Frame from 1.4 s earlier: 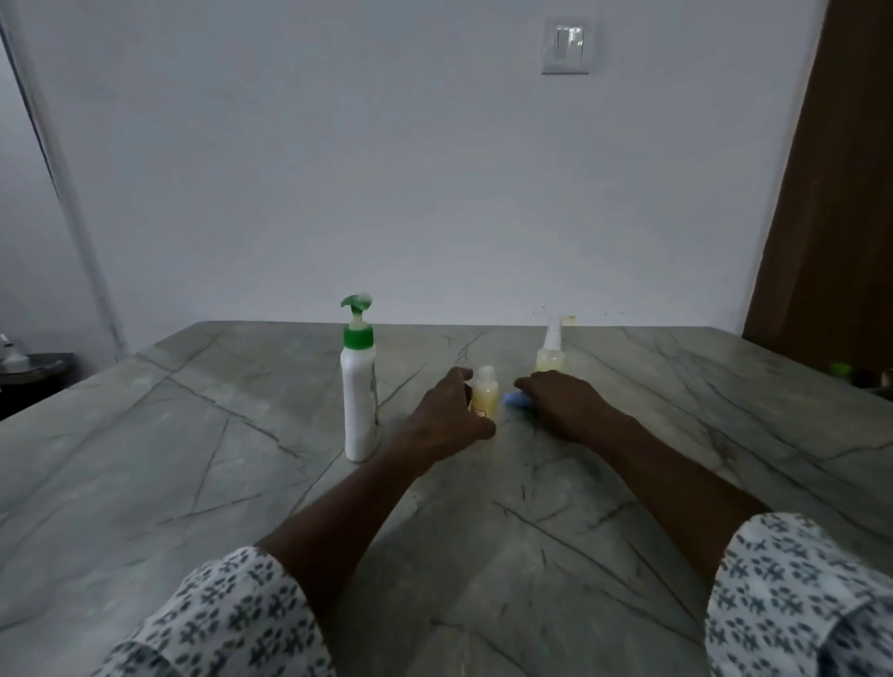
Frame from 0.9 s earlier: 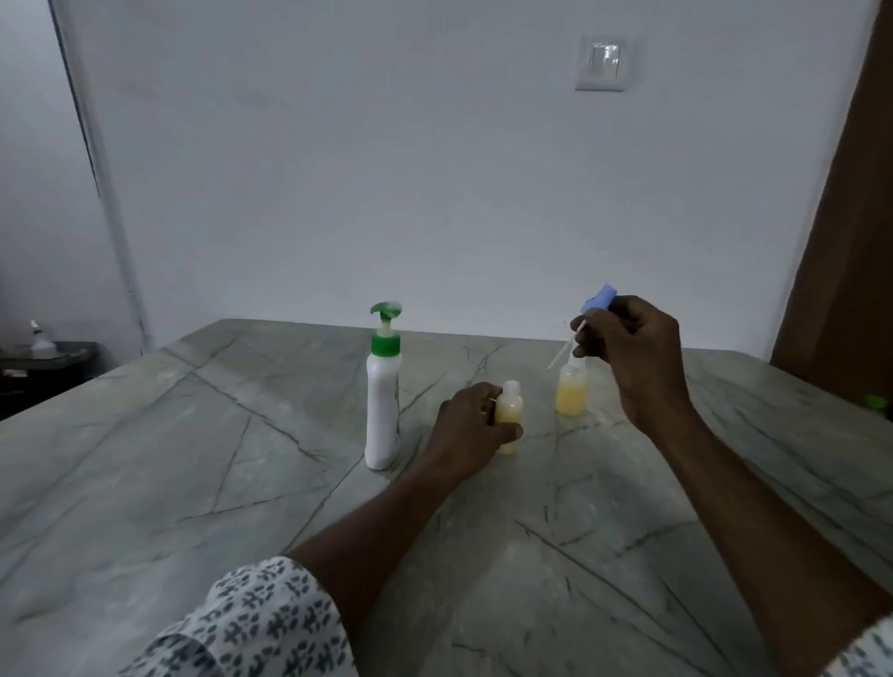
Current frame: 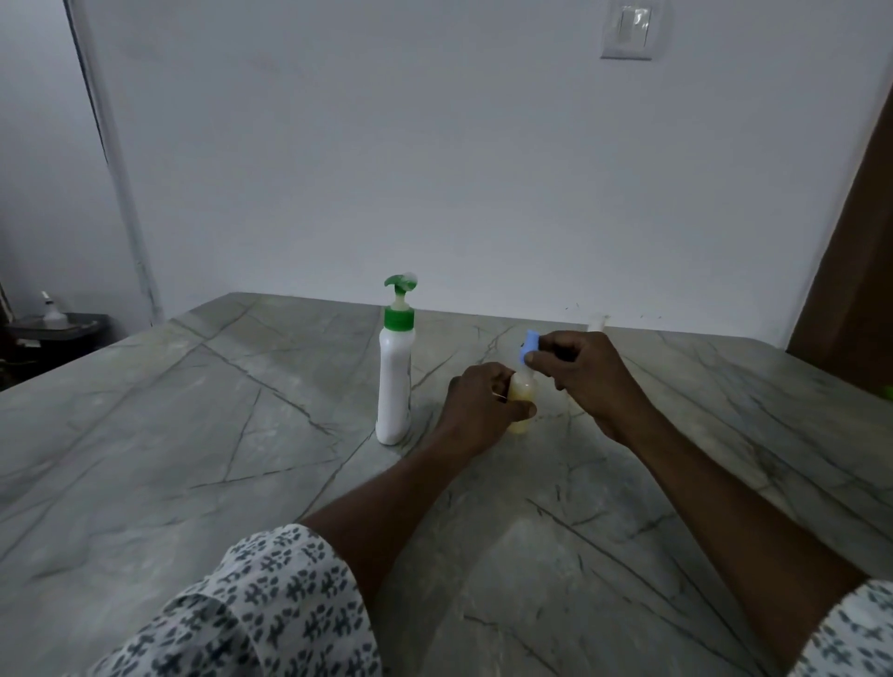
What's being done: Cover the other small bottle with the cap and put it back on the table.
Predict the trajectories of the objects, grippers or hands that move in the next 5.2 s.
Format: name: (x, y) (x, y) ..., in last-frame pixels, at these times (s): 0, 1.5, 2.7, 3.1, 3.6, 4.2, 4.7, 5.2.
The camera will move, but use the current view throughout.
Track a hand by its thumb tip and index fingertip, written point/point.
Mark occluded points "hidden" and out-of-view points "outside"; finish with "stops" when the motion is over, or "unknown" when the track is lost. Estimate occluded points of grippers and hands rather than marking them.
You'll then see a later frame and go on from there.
right hand: (528, 354)/(527, 342) (529, 363)/(513, 351) (528, 365)/(517, 358) (515, 368)/(523, 370) (509, 366)/(520, 362) (522, 372)/(517, 356) (520, 364)/(517, 353) (517, 367)/(525, 366)

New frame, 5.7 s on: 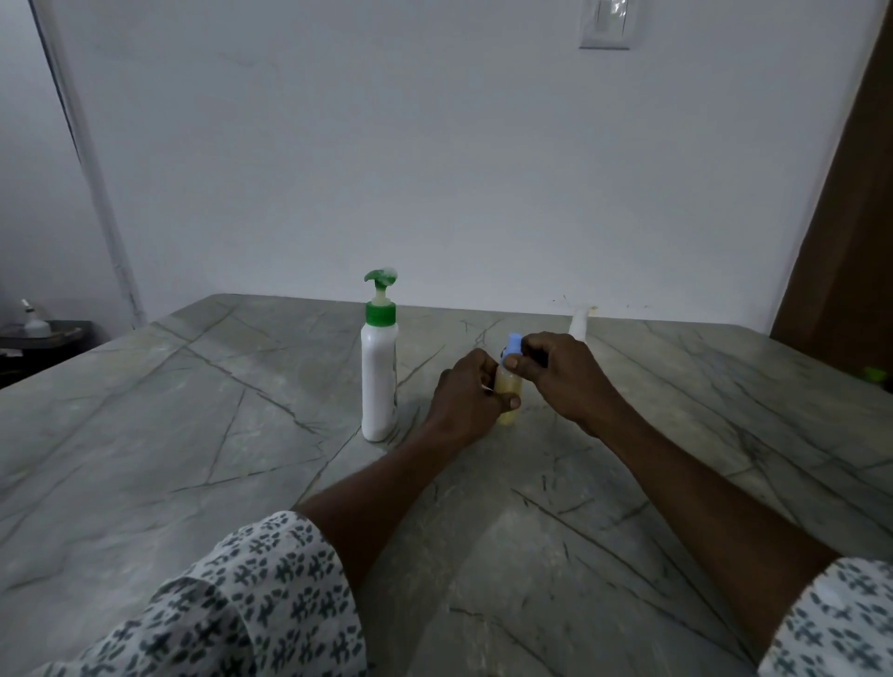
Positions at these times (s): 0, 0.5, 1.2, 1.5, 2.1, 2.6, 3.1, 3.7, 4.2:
blue spray cap with tube: (512, 348) (510, 350) (511, 346) (500, 322) stops
slim small bottle of yellow liquid: (508, 389) (507, 391) (506, 389) (494, 361) stops
white soap bottle with green pump: (378, 368) (378, 368) (378, 368) (378, 368) (378, 368) (378, 368) (378, 353) (384, 340) (396, 337)
left hand: (518, 397)/(497, 377) (518, 401)/(487, 354) (470, 409)/(465, 371) (461, 416)/(469, 393) (479, 401)/(468, 374) (420, 298)/(366, 286) (413, 361)/(369, 351) (403, 359)/(374, 340) (414, 348)/(401, 322)
right hand: (505, 355)/(522, 374) (492, 368)/(511, 371) (494, 385)/(513, 379) (484, 353)/(505, 357) (479, 356)/(502, 354) (496, 348)/(524, 328) (412, 302)/(428, 257) (416, 270)/(426, 224) (393, 261)/(391, 262)

